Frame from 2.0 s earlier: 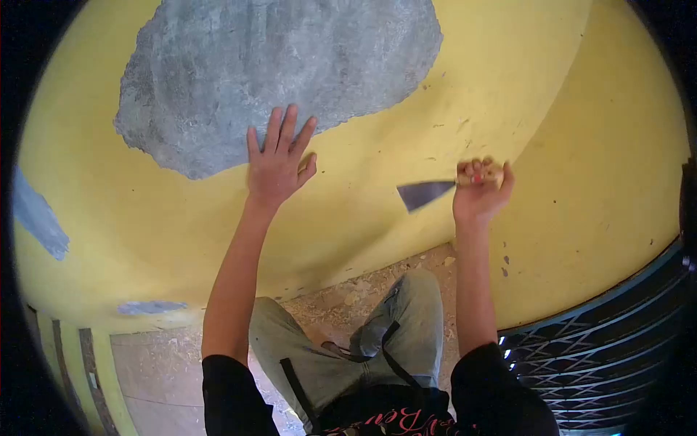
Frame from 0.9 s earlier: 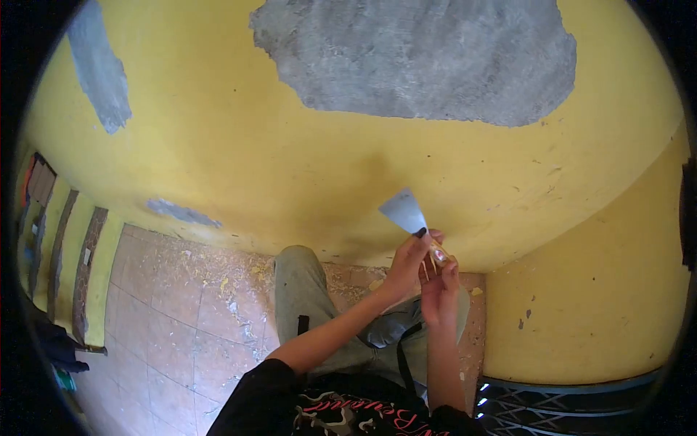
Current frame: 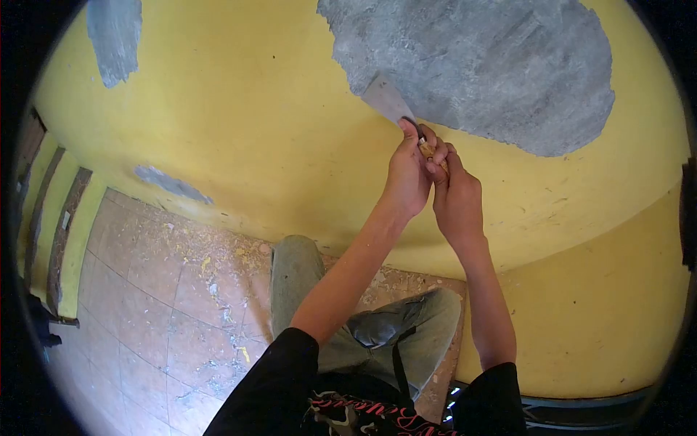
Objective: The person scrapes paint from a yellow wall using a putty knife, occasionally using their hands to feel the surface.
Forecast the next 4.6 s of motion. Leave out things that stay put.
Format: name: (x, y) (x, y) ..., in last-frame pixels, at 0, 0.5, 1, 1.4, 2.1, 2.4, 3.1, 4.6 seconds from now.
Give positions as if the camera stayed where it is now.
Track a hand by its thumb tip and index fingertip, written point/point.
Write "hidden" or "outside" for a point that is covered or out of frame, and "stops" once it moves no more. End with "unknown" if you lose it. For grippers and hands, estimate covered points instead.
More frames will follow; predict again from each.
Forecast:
putty knife with wooden handle: (408, 118) (407, 120) (404, 120) (405, 120) (397, 118) (387, 109) (392, 124) (389, 123)
left hand: (399, 121)/(431, 142) (400, 120)/(424, 148) (397, 122)/(420, 152) (399, 118)/(422, 148) (387, 107)/(408, 140) (382, 120)/(400, 152) (382, 120)/(402, 156) (381, 121)/(401, 158)
right hand: (436, 162)/(440, 153) (432, 172)/(433, 164) (427, 169)/(429, 162) (427, 173)/(431, 167) (416, 172)/(425, 168) (401, 161)/(412, 157) (404, 178)/(409, 175) (402, 174)/(408, 165)

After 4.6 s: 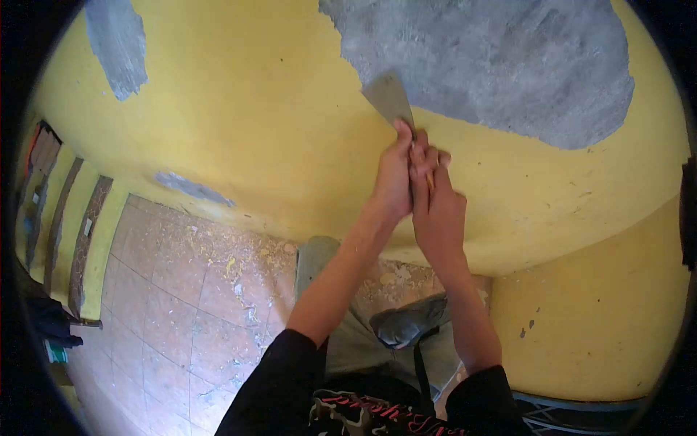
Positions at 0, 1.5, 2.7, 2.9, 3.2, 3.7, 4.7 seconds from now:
putty knife with wooden handle: (404, 120) (403, 105) (403, 92) (396, 88) (387, 88) (399, 89) (393, 87)
left hand: (396, 119)/(418, 156) (390, 109)/(415, 147) (393, 96)/(419, 134) (381, 94)/(410, 131) (372, 84)/(400, 123) (389, 86)/(409, 128) (376, 79)/(398, 125)
right hand: (420, 173)/(426, 163) (417, 166)/(430, 159) (415, 149)/(424, 147) (414, 141)/(421, 140) (412, 153)/(420, 148) (402, 138)/(413, 130) (404, 141)/(415, 135)

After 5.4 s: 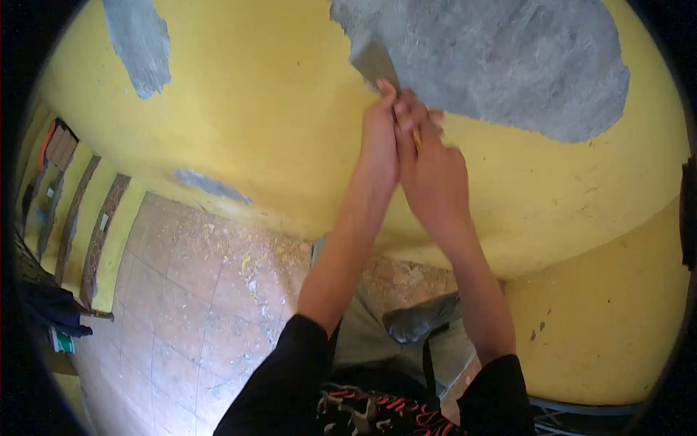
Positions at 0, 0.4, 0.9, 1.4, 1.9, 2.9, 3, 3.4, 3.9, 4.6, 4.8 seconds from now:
putty knife with wooden handle: (389, 81) (391, 81) (403, 100) (403, 101) (400, 96) (405, 93) (397, 89) (396, 94) (394, 90) (390, 85) (369, 72)
left hand: (377, 76)/(400, 113) (386, 79)/(396, 117) (395, 95)/(414, 131) (391, 98)/(412, 132) (391, 93)/(412, 128) (399, 91)/(418, 124) (385, 88)/(413, 119) (390, 90)/(407, 126) (388, 86)/(406, 120) (379, 77)/(402, 111) (358, 66)/(383, 97)
right hand: (403, 128)/(414, 125) (401, 125)/(412, 119) (421, 156)/(429, 151) (413, 152)/(423, 147) (414, 150)/(423, 142) (428, 149)/(436, 142) (410, 132)/(420, 125) (408, 144)/(419, 141) (415, 148)/(426, 138) (412, 140)/(426, 130) (396, 120)/(410, 116)

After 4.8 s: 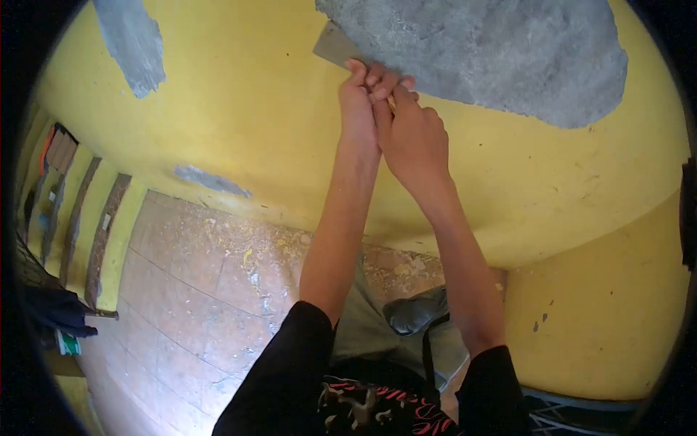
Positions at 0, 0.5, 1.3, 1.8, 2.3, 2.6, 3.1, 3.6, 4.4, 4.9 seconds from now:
putty knife with wooden handle: (356, 59) (402, 107) (397, 94) (398, 91) (387, 92) (400, 93) (393, 89) (373, 83) (375, 81) (391, 89)
left hand: (345, 53)/(371, 83) (392, 103)/(409, 140) (383, 91)/(409, 124) (389, 89)/(411, 124) (378, 90)/(400, 124) (391, 91)/(413, 127) (383, 87)/(407, 119) (360, 80)/(389, 109) (365, 82)/(389, 109) (380, 84)/(402, 118)
right hand: (385, 106)/(400, 101) (414, 159)/(422, 152) (412, 140)/(425, 136) (414, 142)/(424, 136) (412, 141)/(421, 133) (419, 146)/(429, 137) (415, 141)/(426, 137) (400, 129)/(412, 121) (398, 130)/(413, 123) (408, 139)/(421, 135)

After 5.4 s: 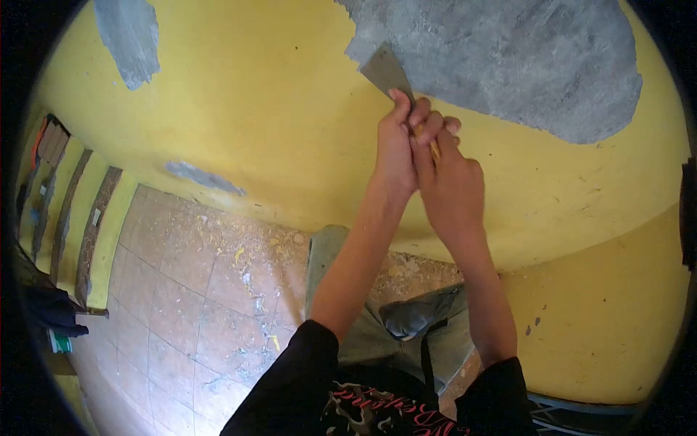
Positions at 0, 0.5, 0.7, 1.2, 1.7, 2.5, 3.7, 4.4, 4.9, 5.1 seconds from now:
putty knife with wooden handle: (402, 89) (399, 86) (400, 91) (399, 91) (393, 83) (417, 177) (474, 293) (557, 191) (589, 113) (597, 119)
left hand: (392, 85)/(413, 125) (384, 81)/(413, 116) (386, 87)/(412, 122) (384, 87)/(410, 126) (384, 81)/(403, 121) (408, 169)/(424, 203) (467, 290)/(487, 270) (542, 215)/(539, 203) (499, 99)/(511, 66) (494, 105)/(513, 74)
right hand: (416, 142)/(427, 138) (422, 139)/(433, 137) (418, 147)/(430, 141) (412, 146)/(425, 135) (405, 151)/(421, 141) (426, 222)/(427, 206) (485, 297)/(474, 292) (569, 182)/(560, 178) (602, 73)/(596, 84) (629, 104)/(618, 108)

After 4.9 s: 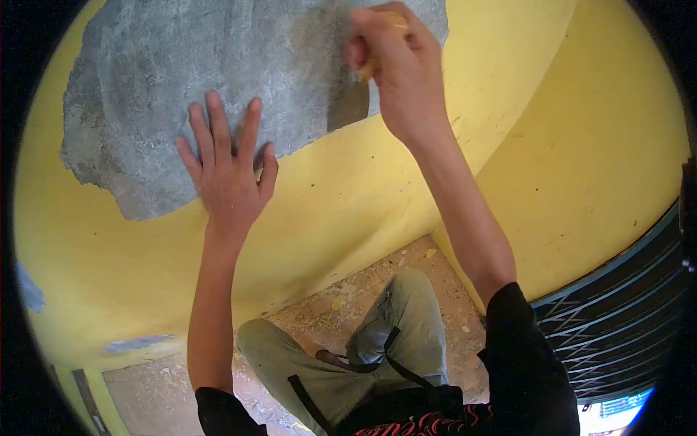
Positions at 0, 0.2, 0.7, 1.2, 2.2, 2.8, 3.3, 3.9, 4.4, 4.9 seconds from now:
putty knife with wooden handle: (363, 80) (378, 78) (406, 73) (440, 50) (453, 62) (439, 79) (389, 51) (378, 68) (385, 68) (372, 82)
right hand: (349, 17)/(355, 36) (415, 21)/(400, 39) (440, 36)/(426, 48) (520, 9)/(494, 24) (519, 10)/(501, 31) (461, 41)/(444, 63) outside outside outside/(428, 13) outside/(406, 32)

